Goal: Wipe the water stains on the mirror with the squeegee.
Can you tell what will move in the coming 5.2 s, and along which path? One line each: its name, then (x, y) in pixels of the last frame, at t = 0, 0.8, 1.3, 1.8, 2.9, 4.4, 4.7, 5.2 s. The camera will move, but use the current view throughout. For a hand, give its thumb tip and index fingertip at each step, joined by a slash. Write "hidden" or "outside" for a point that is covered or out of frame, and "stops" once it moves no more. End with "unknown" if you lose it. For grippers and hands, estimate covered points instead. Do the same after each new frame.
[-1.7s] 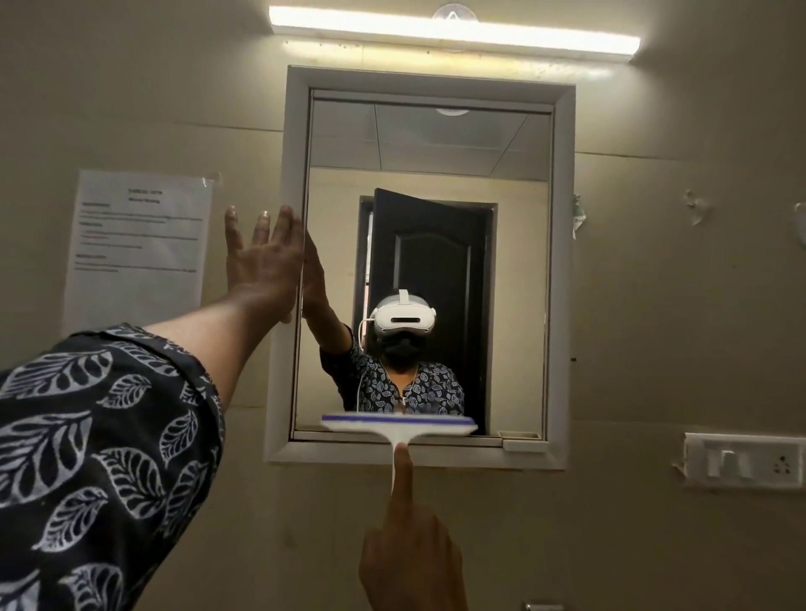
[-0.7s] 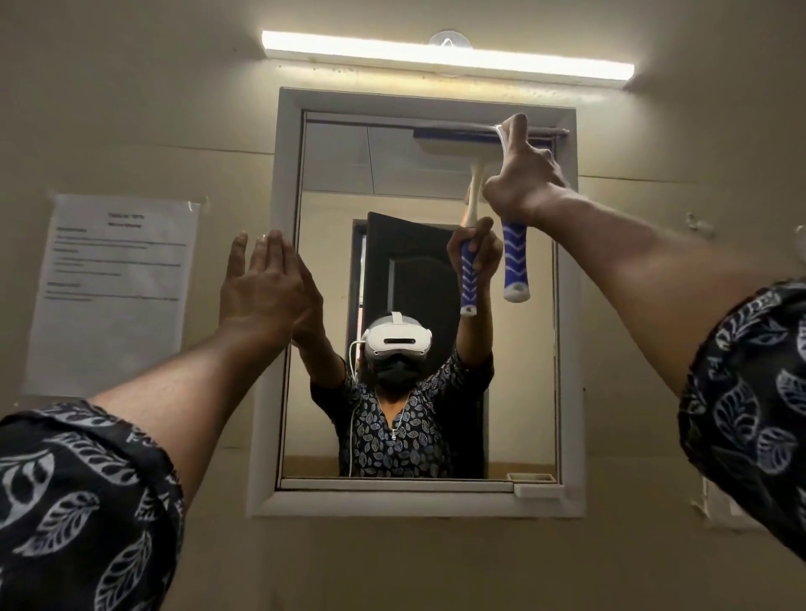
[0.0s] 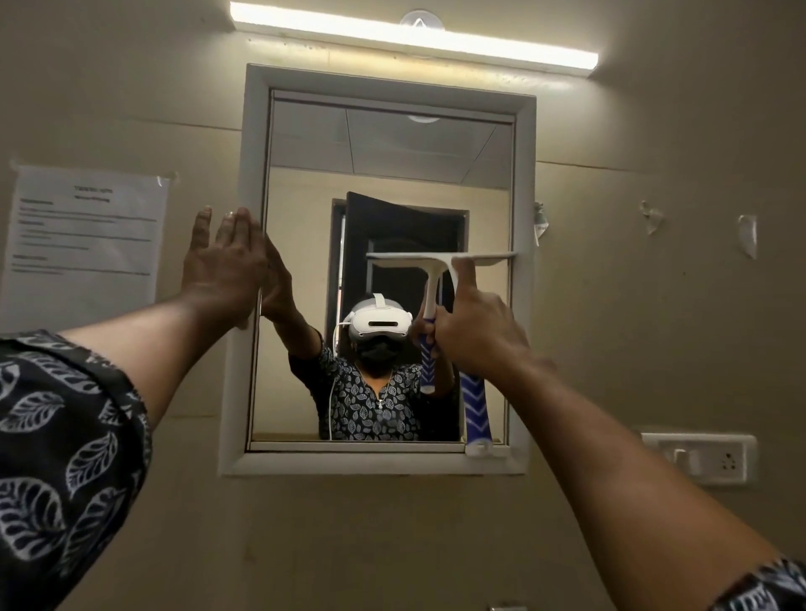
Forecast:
white and blue squeegee: (458, 277) (443, 465) (460, 175) (456, 198) (445, 230) (418, 131) (388, 161) (365, 393)
left hand: (242, 324)/(250, 216) (246, 315)/(249, 218) (246, 285)/(251, 212) (244, 307)/(252, 216) (240, 311)/(257, 225) (248, 298)/(259, 222) (252, 293)/(261, 219) (246, 303)/(259, 222)
right hand: (434, 315)/(440, 270) (434, 538)/(447, 448) (449, 199)/(457, 150) (433, 242)/(446, 191) (426, 258)/(442, 201) (399, 157)/(405, 109) (373, 194)/(381, 140) (342, 458)/(365, 375)

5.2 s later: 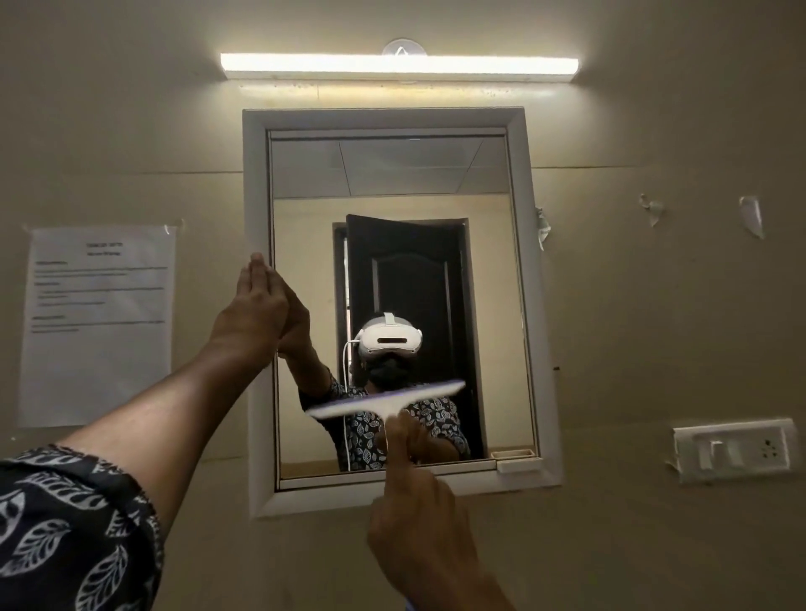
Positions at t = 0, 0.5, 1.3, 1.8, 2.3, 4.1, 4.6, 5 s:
white and blue squeegee: (390, 418) (388, 378) (348, 189) (356, 417) (361, 413) (492, 309) (444, 162) (460, 199)
right hand: (375, 487)/(389, 400) (366, 420)/(369, 350) (337, 222)/(340, 178) (341, 484)/(357, 410) (351, 463)/(355, 383) (484, 328)/(480, 281) (428, 173)/(440, 130) (449, 217)/(449, 173)

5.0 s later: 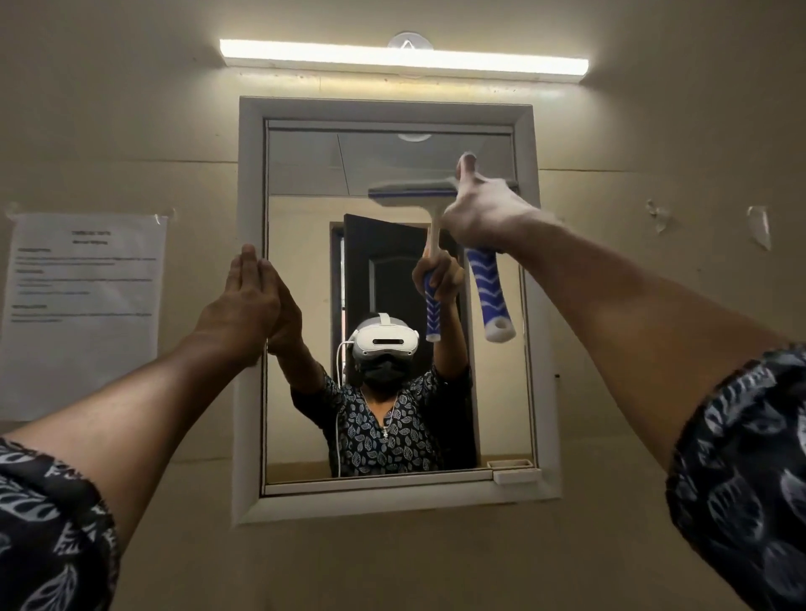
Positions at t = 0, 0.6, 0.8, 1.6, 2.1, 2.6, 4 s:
white and blue squeegee: (463, 196) (477, 491) (466, 446) (352, 213) (349, 489) (446, 168) (399, 218)
left hand: (249, 350)/(260, 254) (251, 351)/(258, 254) (251, 347)/(258, 253) (254, 353)/(254, 248) (251, 353)/(259, 251) (253, 348)/(267, 251) (250, 345)/(244, 248)
right hand: (452, 215)/(454, 170) (473, 551)/(477, 461) (451, 481)/(453, 408) (334, 245)/(334, 197) outside/(366, 495) (436, 180)/(444, 135) (367, 221)/(376, 174)

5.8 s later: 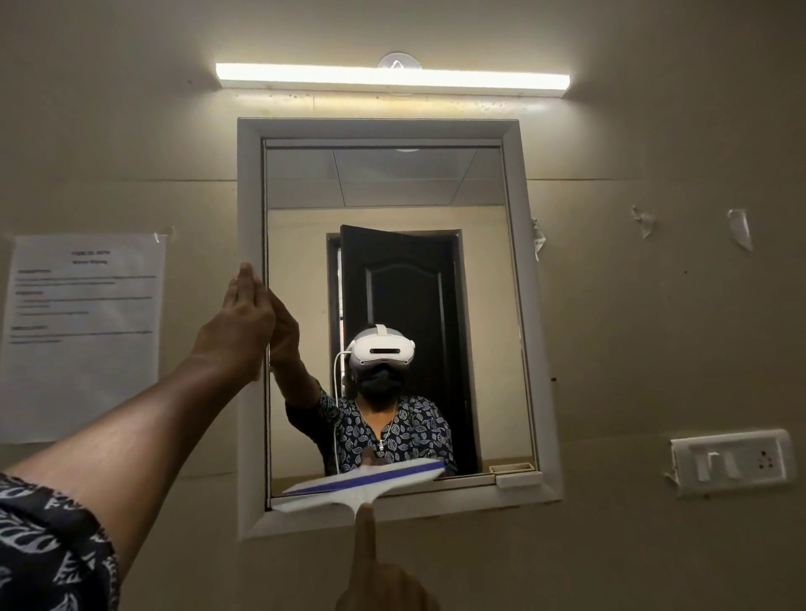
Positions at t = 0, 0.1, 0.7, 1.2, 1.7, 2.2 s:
white and blue squeegee: hidden (377, 417) (439, 211) (474, 473) (473, 236) (462, 165)

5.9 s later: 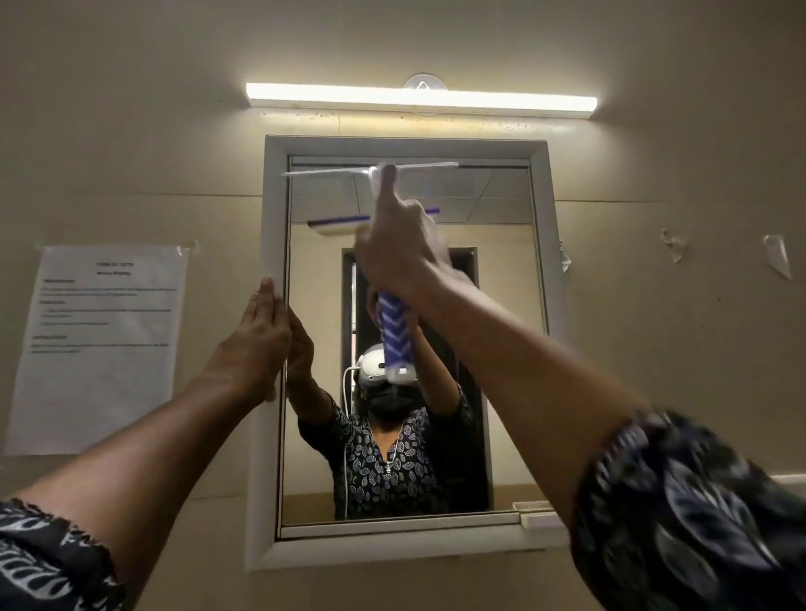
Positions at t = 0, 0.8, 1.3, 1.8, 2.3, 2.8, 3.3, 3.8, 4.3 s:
white and blue squeegee: (379, 188) (366, 359) (392, 348) (422, 335) (450, 214) (450, 376) (470, 289) (493, 190) (478, 241)
right hand: (370, 223)/(376, 180) (355, 422)/(362, 349) unknown

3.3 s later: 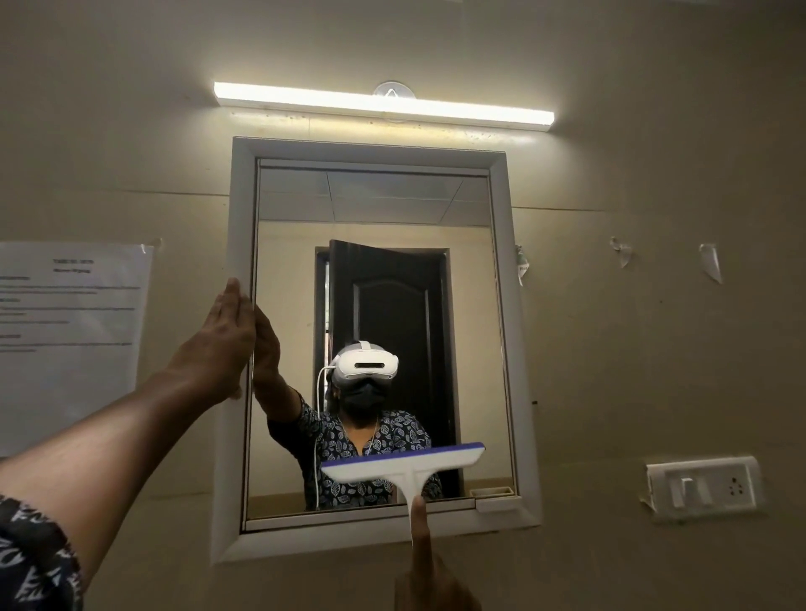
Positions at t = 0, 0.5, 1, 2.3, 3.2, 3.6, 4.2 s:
white and blue squeegee: (429, 291) (450, 199) (439, 245) (373, 188) (360, 463) (406, 345) (422, 236)

